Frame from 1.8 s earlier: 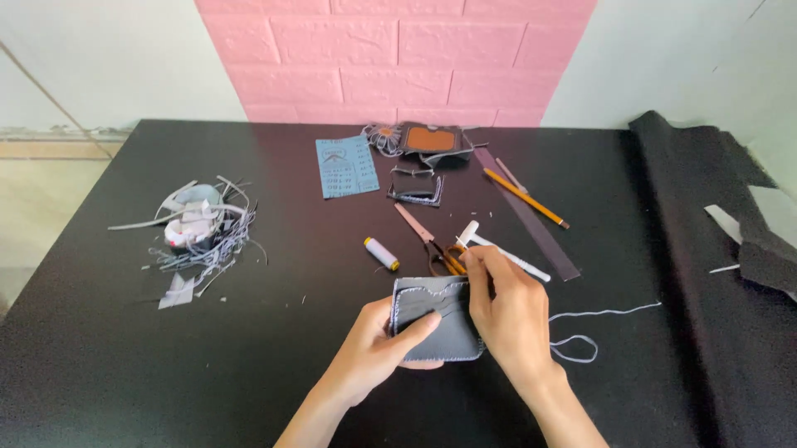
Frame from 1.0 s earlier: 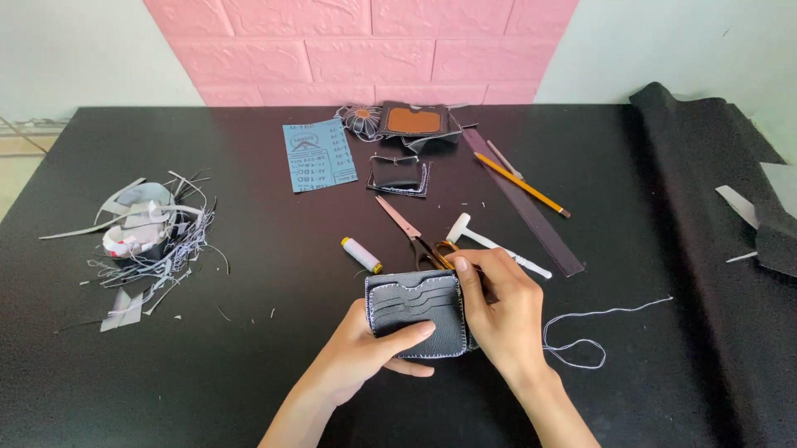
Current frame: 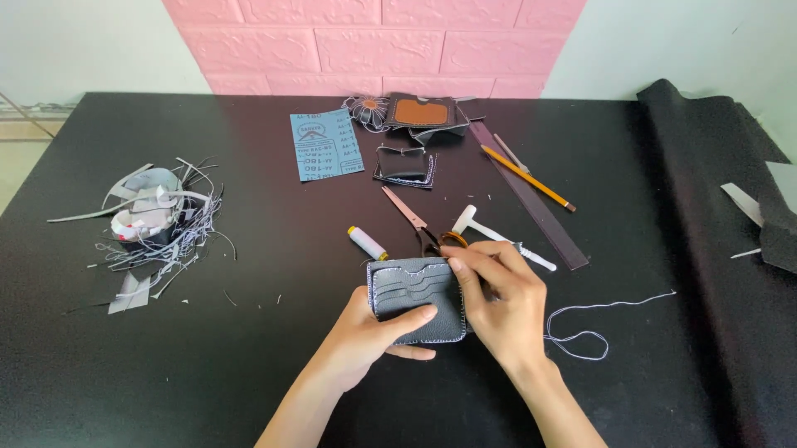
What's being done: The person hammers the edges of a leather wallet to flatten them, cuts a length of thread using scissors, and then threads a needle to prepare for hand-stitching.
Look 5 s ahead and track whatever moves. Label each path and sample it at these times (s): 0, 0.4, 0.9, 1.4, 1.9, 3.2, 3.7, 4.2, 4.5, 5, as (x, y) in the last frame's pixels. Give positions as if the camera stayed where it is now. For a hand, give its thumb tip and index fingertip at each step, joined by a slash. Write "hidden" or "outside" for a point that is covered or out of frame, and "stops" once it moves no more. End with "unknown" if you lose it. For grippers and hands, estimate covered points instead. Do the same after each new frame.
black leather wallet with white stitching: (420, 301) (430, 312) (416, 268) (412, 267) (410, 268) (417, 268) (420, 277) (412, 281) (420, 284) (431, 285)
sewing needle with white thread: (441, 250) (522, 229) (515, 225) hidden hidden (464, 250) (430, 264) (453, 254) (473, 245) (475, 247)
left hand: (433, 309)/(436, 277) (427, 327)/(434, 288) (388, 285)/(386, 249) (384, 277)/(383, 258) (378, 279)/(379, 256) (393, 282)/(394, 270) (421, 289)/(434, 275) (413, 289)/(438, 268) (404, 291)/(434, 273) (383, 270)/(438, 268)
right hand: (459, 258)/(449, 246) (519, 243)/(506, 254) (510, 238)/(497, 243) (496, 245)/(483, 244) (495, 244)/(486, 239) (481, 256)/(474, 248) (445, 278)/(435, 264) (452, 273)/(439, 283) (472, 261)/(457, 269) (482, 253)/(471, 265)

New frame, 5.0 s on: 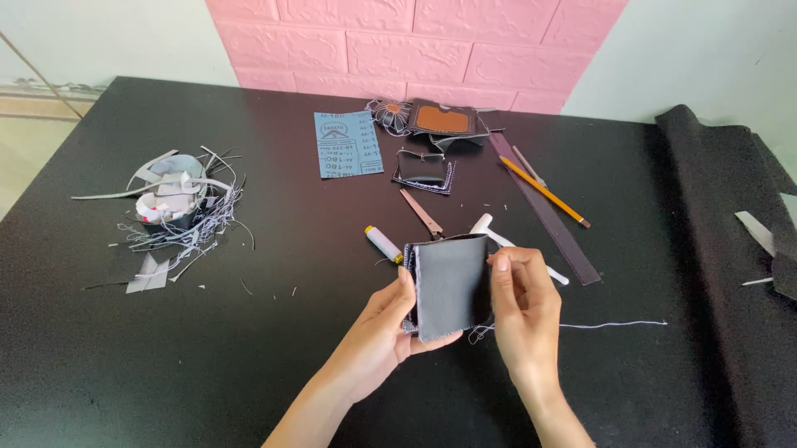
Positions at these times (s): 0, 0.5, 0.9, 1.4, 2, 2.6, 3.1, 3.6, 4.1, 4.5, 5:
black leather wallet with white stitching: (448, 286) (453, 296) (445, 285) (461, 262) (463, 252) (457, 255) (455, 254) (449, 251) (443, 250) (433, 258) (433, 263)
sewing needle with white thread: (493, 253) (489, 253) (403, 411) (586, 251) (587, 251) (575, 257) (570, 258) (573, 256) (564, 253) (580, 249) (537, 234)
left hand: (403, 267)/(455, 271) (423, 284)/(461, 273) (394, 262)/(438, 271) (374, 253)/(414, 246) (370, 247)/(417, 242) (426, 287)/(425, 260) (426, 288)/(427, 259) (415, 279)/(414, 254) (415, 281)/(413, 258) (401, 279)/(404, 263) (405, 282)/(411, 265)
right hand: (500, 259)/(488, 270) (501, 264)/(490, 273) (436, 377)/(422, 370) (576, 260)/(564, 269) (567, 262)/(563, 266) (554, 272)/(555, 266) (550, 277)/(554, 264) (554, 274)/(551, 267) (558, 270)/(547, 268) (574, 266)/(561, 266) (535, 255)/(521, 253)

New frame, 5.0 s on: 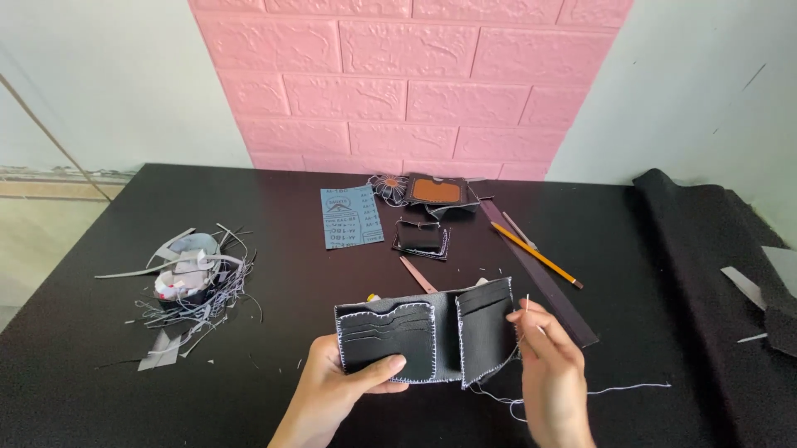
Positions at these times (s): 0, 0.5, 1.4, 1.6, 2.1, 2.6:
black leather wallet with white stitching: (430, 336) (433, 326) (430, 324) (428, 323) stops
sewing needle with white thread: (527, 304) (511, 316) (521, 307) (514, 310) (517, 314) (523, 311)
left hand: (403, 358)/(408, 339) (399, 349)/(399, 326) (398, 348)/(399, 332) (396, 349)/(395, 328) (392, 345)/(389, 323) (392, 345)/(390, 323)
right hand: (528, 324)/(514, 322) (509, 326)/(497, 322) (521, 321)/(508, 320) (514, 324)/(503, 320) (518, 327)/(504, 326) (524, 328)/(510, 325)

